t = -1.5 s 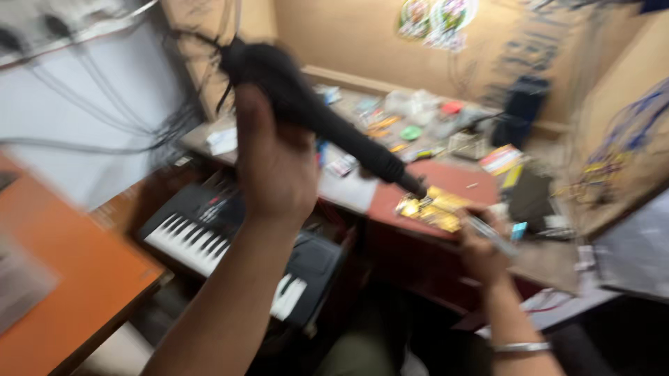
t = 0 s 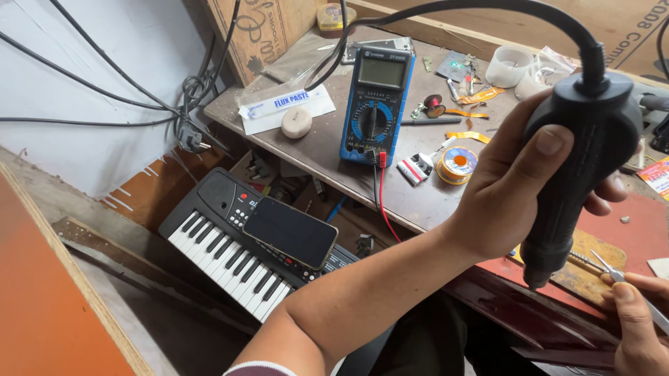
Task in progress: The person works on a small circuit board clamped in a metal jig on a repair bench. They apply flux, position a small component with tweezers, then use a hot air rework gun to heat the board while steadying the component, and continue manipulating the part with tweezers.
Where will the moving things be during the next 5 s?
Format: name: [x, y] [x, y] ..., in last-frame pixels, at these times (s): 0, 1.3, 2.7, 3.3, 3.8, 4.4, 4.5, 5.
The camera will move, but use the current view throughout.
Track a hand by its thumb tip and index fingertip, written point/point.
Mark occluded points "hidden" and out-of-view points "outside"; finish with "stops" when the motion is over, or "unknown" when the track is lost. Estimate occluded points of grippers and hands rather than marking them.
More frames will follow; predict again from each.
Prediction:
black hot air rework gun: [575, 167] outside outside outside [648, 284] [592, 214] [601, 151] outside
metal tweezers: [632, 290] outside outside outside outside outside outside outside
black smartphone with light-coloured edge: [291, 232] [300, 248] hidden hidden hidden [332, 222] stops
left hand: [546, 143]/[572, 122] [273, 266]/[313, 206] [349, 228]/[306, 169] [359, 243]/[327, 193] [399, 240]/[363, 212] [594, 195]/[596, 140] [599, 137]/[603, 88] outside
right hand: [627, 293]/[628, 288] outside [660, 373]/outside [647, 356]/outside [609, 304]/outside [662, 275]/outside outside outside

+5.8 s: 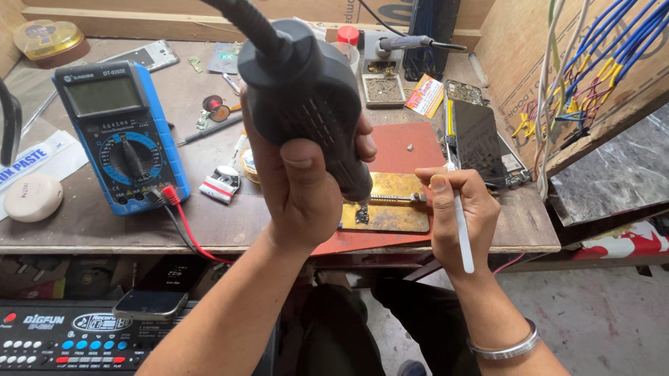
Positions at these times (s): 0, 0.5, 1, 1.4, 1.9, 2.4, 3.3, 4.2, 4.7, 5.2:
black hot air rework gun: [311, 113] [302, 111] [297, 114] [295, 111] [291, 108] [288, 107] [292, 111] [287, 110] [284, 108] [282, 107]
left hand: [302, 156]/[304, 80] [287, 156]/[312, 89] [279, 157]/[324, 112] [271, 150]/[324, 112] [264, 141]/[315, 105] [264, 144]/[313, 105] [265, 140]/[312, 100] [260, 141]/[309, 98] [259, 139]/[308, 99] [255, 138]/[306, 96]

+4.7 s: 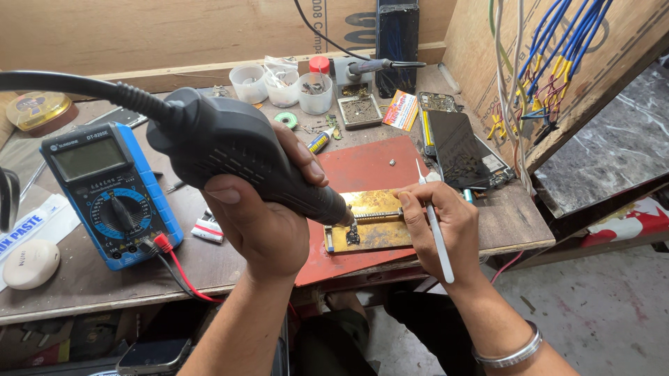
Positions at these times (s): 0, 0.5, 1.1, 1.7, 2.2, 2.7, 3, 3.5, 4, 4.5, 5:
metal tweezers: [434, 226] [434, 225] [434, 226] [434, 226] [433, 226] [433, 226] [433, 226] [434, 226] [434, 226] [434, 226] [454, 217]
right hand: [405, 193]/[405, 199] [405, 193]/[405, 198] [405, 193]/[405, 198] [405, 194]/[405, 199] [404, 194]/[405, 200] [404, 194]/[404, 199] [405, 193]/[405, 199] [404, 193]/[404, 199] [405, 195]/[405, 200] [405, 195]/[406, 199] [428, 193]/[438, 181]

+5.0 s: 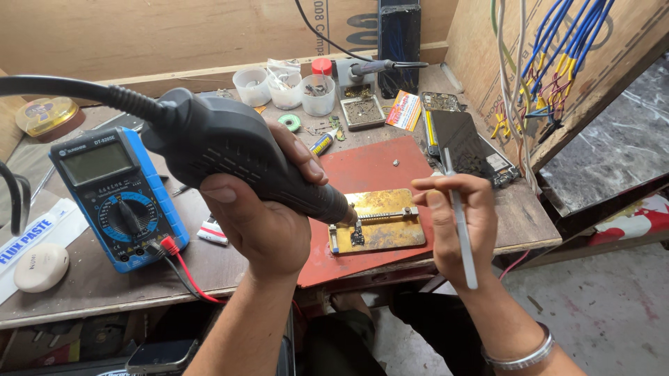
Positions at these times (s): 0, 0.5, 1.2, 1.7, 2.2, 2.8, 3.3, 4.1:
black hot air rework gun: [243, 155] [247, 155] [256, 157] [256, 158] [259, 157] [257, 157] [257, 157] [262, 156]
metal tweezers: [459, 217] [457, 322] [435, 299] [408, 247] stops
left hand: [214, 189]/[276, 146] [219, 190]/[278, 148] [228, 192]/[284, 146] [227, 191]/[281, 140] [230, 192]/[283, 140] [227, 189]/[281, 140] [229, 190]/[283, 141] [234, 188]/[284, 140]
right hand: [432, 193]/[442, 181] [430, 347]/[454, 279] [458, 319]/[452, 304] [416, 256]/[421, 243] [411, 257]/[416, 243] stops

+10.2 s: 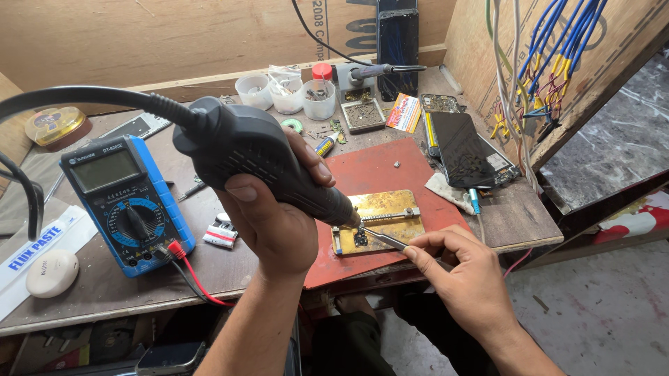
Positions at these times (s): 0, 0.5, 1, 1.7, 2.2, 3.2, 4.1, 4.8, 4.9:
black hot air rework gun: [262, 160] [263, 161] [263, 161] [239, 165] [254, 197] [230, 202] hidden hidden hidden
metal tweezers: [402, 245] [404, 244] [403, 243] [413, 240] [437, 251] [459, 200] hidden hidden [393, 162]
tiny silver component: [361, 228] [363, 228] [362, 228] [372, 217] [398, 228] [410, 234] hidden hidden hidden
left hand: [235, 189]/[283, 141] [237, 192]/[283, 141] [237, 192]/[286, 143] [209, 198]/[271, 151] [197, 244]/[271, 169] [124, 262]/[212, 131] unknown
right hand: [411, 254]/[414, 245] [415, 251]/[417, 245] [414, 250]/[417, 245] [430, 246]/[427, 243] [453, 261]/[454, 253] [458, 220]/[456, 201] unknown

